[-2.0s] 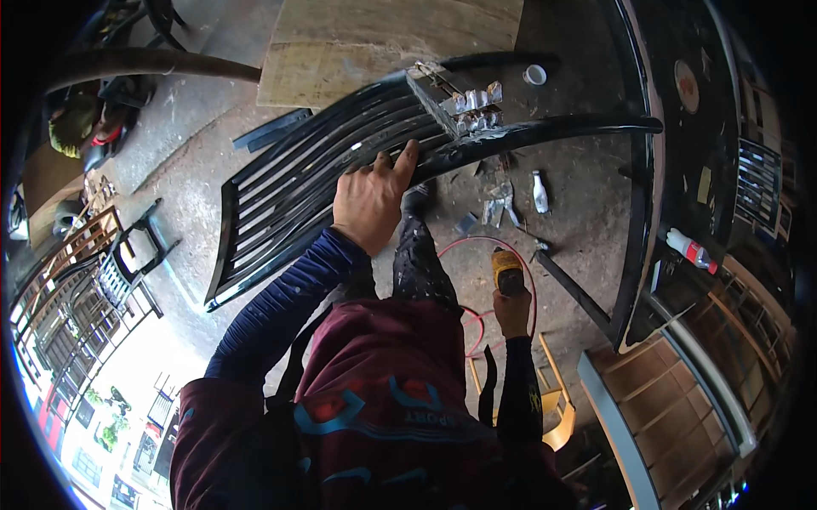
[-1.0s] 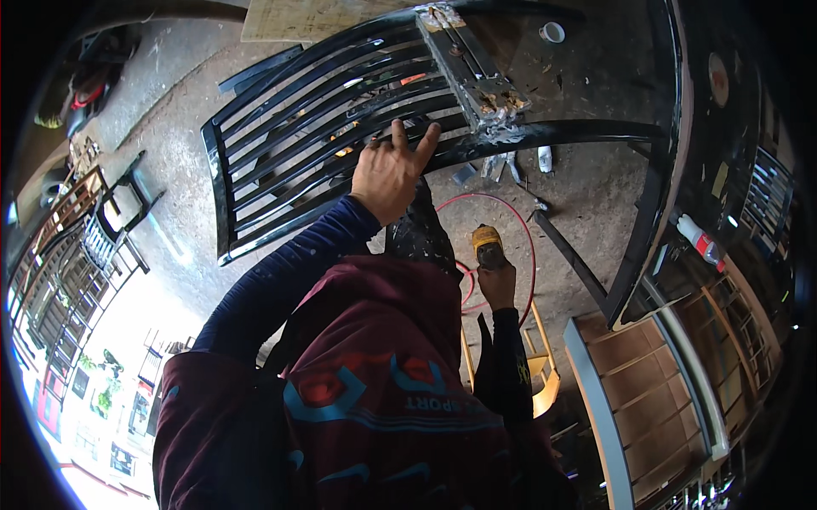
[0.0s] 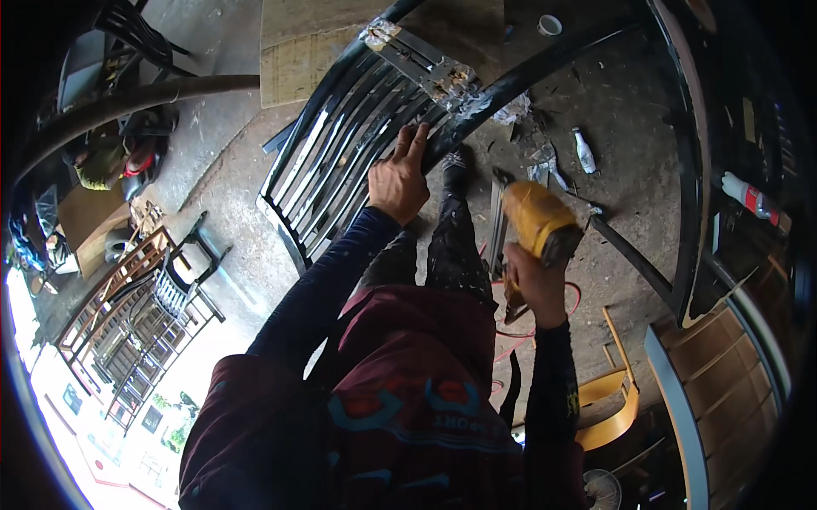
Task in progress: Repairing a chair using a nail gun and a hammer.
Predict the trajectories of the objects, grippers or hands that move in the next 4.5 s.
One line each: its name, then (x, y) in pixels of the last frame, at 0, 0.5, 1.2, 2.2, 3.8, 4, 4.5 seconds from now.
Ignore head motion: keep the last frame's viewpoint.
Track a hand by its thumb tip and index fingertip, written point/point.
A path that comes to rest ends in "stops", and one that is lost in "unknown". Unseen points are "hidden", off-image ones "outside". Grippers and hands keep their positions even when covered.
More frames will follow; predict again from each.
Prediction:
black slatted chair back frame: (383, 115) (386, 126) (383, 125) (379, 135) (284, 66) (295, 20) (337, 66)
yellow pneumatic nail gun: (534, 229) (518, 157) (513, 143) (499, 137) (561, 279) (530, 264) (544, 259)
left hand: (415, 175)/(424, 124) (424, 174)/(434, 129) (427, 167)/(434, 123) (430, 167)/(425, 124) (238, 103)/(239, 76) (250, 76)/(255, 48) (357, 126)/(363, 94)
right hand: (511, 245)/(514, 247) (491, 168)/(489, 150) (482, 160)/(481, 148) (470, 154)/(474, 159) (536, 291)/(539, 305) (514, 286)/(520, 285) (517, 279)/(534, 265)

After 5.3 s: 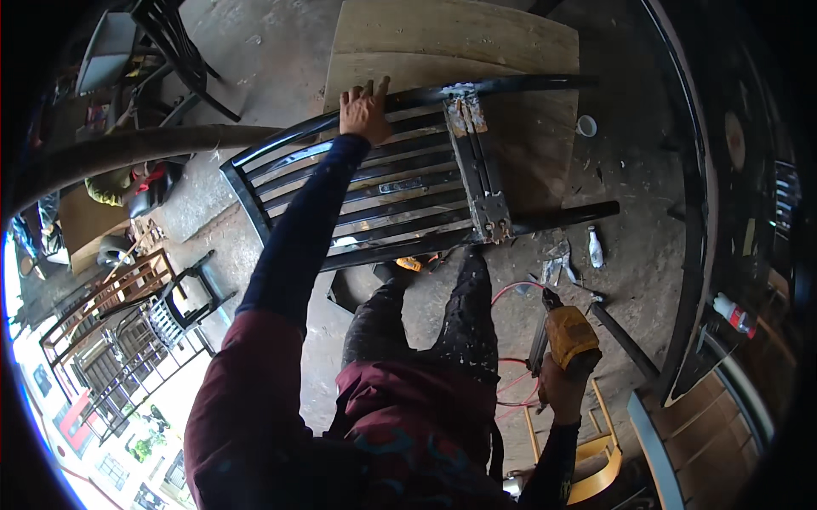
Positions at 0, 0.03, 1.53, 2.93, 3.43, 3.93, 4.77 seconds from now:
black slatted chair back frame: (402, 172) (408, 174) (417, 188) (410, 186) (411, 187) (424, 188) (417, 196)
yellow pneumatic nail gun: (568, 338) (576, 329) (471, 68) (445, 69) (455, 58) (470, 72) (468, 72)
left hand: (381, 116)/(386, 76) (380, 116)/(383, 85) (399, 127)/(397, 124) (400, 118)/(400, 118) (401, 123)/(397, 119) (399, 124)/(395, 120) (400, 128)/(399, 127)
right hand: (550, 357)/(566, 344) (556, 352)/(572, 335) (514, 108)/(503, 104) (484, 82)/(482, 87) (491, 80)/(487, 84) (508, 99)/(506, 101) (507, 103)/(499, 105)

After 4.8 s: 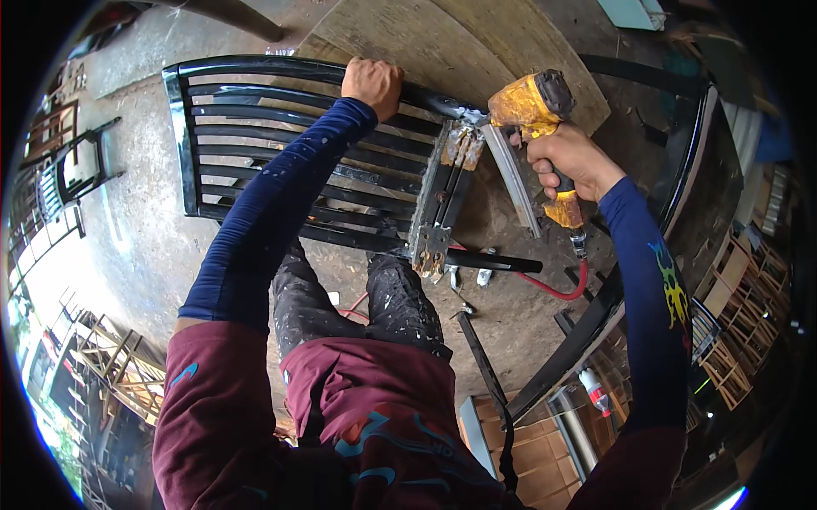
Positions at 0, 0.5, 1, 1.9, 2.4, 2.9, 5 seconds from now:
black slatted chair back frame: (357, 163) (357, 172) (375, 103) (308, 176) (308, 176) (308, 176) (471, 107)
yellow pneumatic nail gun: (531, 117) (562, 223) (489, 370) (410, 289) (439, 228) (426, 240) (426, 240)
left hand: (386, 88)/(384, 85) (385, 92)/(384, 84) (388, 26)/(390, 13) (240, 278)/(244, 271) (202, 334)/(202, 332) (247, 349)/(249, 345) outside
right hand: (528, 155)/(515, 146) (547, 246)/(549, 231) (463, 379)/(485, 361) (397, 293)/(416, 278) (421, 226)/(442, 220) (344, 311)/(350, 313) (537, 237)/(553, 234)

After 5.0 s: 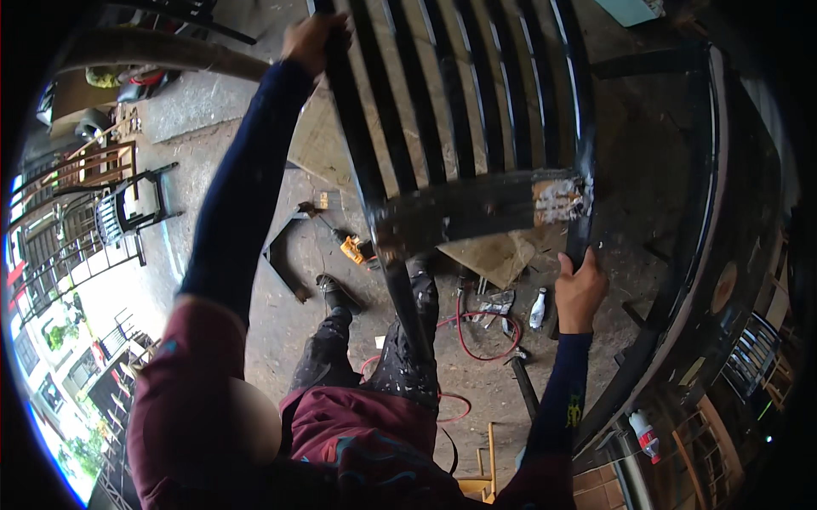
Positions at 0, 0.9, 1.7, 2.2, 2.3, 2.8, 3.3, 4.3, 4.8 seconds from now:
black slatted chair back frame: (466, 121) (456, 105) (481, 107) (436, 145) (419, 169) (170, 349) (185, 364) (311, 344) (301, 383)
left hand: (329, 20)/(328, 24) (322, 221)/(322, 208) (320, 232)/(312, 217) (345, 125)/(345, 129) (302, 169)/(304, 167) (93, 355)/(110, 328) (132, 361)/(134, 341) (223, 359)/(216, 358) (216, 351)/(209, 350)
right hand: (561, 248)/(579, 243) (491, 264)/(512, 260) (539, 218)/(543, 223) (539, 171)/(548, 178) (527, 229)/(541, 233) (295, 402)/(325, 390) (225, 400)/(246, 388) (403, 361)/(422, 351) (378, 438)/(391, 387)

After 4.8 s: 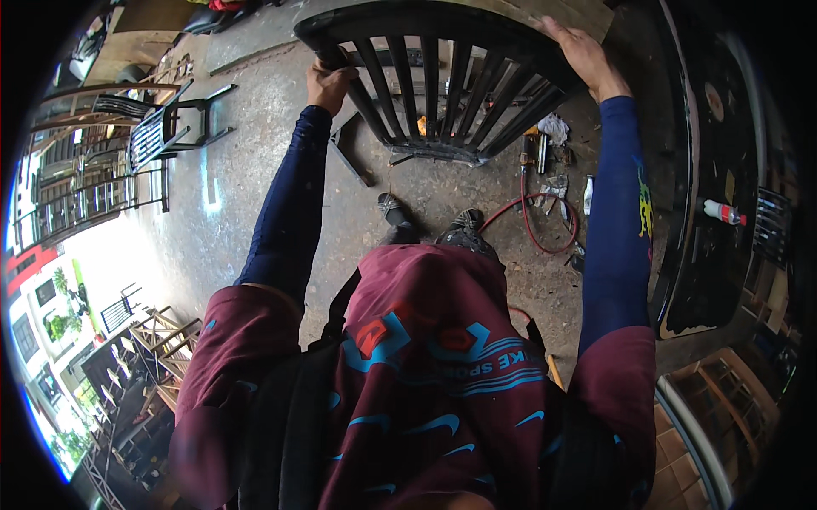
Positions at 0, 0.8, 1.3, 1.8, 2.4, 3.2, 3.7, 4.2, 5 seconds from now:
black slatted chair back frame: (444, 92) (426, 104) (445, 109) (445, 124) (440, 111) (454, 107) (466, 106) (433, 135) (421, 28)
left hand: (355, 64)/(352, 57) (356, 4)/(343, 14) (356, 10)/(344, 22) (356, 20)/(340, 34) (354, 34)/(349, 28) (454, 72)/(448, 40) (452, 70)/(449, 38) (319, 142)/(295, 119) (421, 92)/(424, 85)
right hand: (553, 25)/(545, 27) (544, 19)/(546, 27) (546, 23)/(551, 40) (539, 24)/(567, 50) (529, 22)/(545, 32) (537, 54)/(541, 53) (612, 73)/(579, 54) (504, 161)/(511, 152) outside

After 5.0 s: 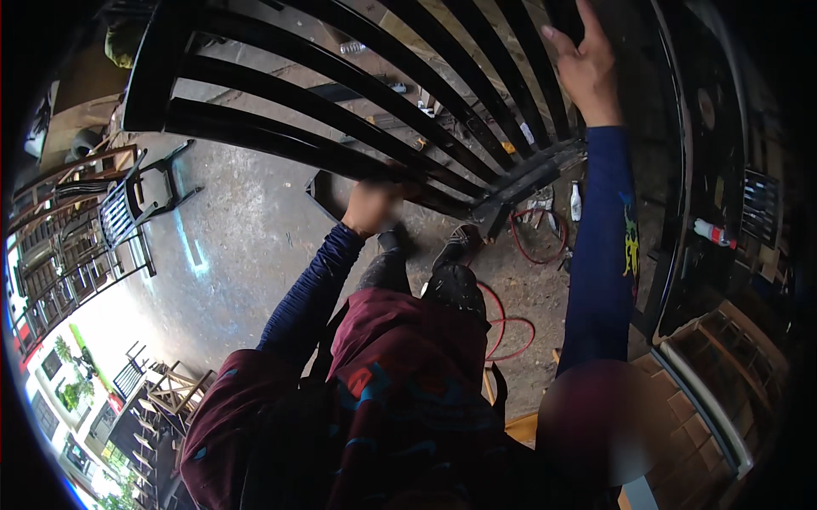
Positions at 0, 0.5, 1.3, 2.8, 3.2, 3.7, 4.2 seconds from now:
black slatted chair back frame: (402, 102) (432, 41) (465, 44) (484, 101) (493, 118) (489, 119) (512, 99)
claw hammer with orange handle: (480, 122) (480, 122) (480, 122) (599, 86) (598, 91) (613, 94) (589, 108)
left hand: (413, 187)/(415, 174) (472, 91)/(469, 85) (462, 64)/(469, 65) (408, 166)/(415, 164) (447, 191)/(451, 192) (443, 190)/(448, 188) (484, 137)/(484, 118)
right hand: (547, 22)/outside outside (512, 183)/(514, 173) (592, 120)/(592, 124) (596, 120)/(599, 124) (602, 121)/(604, 124) (578, 136)/(583, 138)

